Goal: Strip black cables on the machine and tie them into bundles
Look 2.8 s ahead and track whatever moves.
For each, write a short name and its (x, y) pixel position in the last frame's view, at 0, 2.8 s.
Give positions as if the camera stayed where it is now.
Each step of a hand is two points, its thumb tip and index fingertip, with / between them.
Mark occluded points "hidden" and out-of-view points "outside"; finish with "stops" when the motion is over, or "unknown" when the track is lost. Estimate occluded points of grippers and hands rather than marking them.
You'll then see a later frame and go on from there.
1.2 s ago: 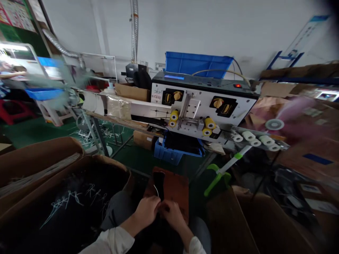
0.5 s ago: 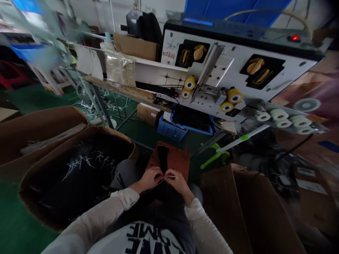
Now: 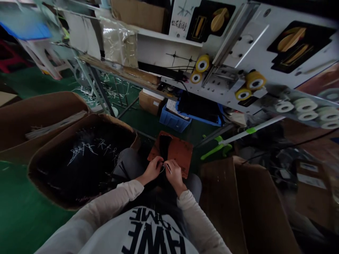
left hand: (161, 163)/(164, 163) (102, 167)/(99, 169)
right hand: (166, 164)/(164, 165) (164, 140)/(163, 140)

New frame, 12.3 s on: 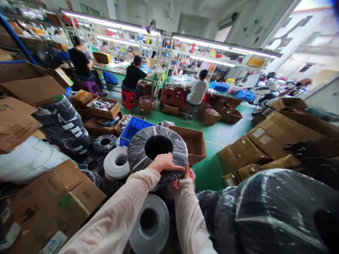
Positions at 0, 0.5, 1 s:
plastic-wrapped black cable coil: (158, 153) (157, 152) (140, 152)
left hand: (183, 166)/(171, 157) (179, 171)/(171, 157) (145, 163)/(141, 142)

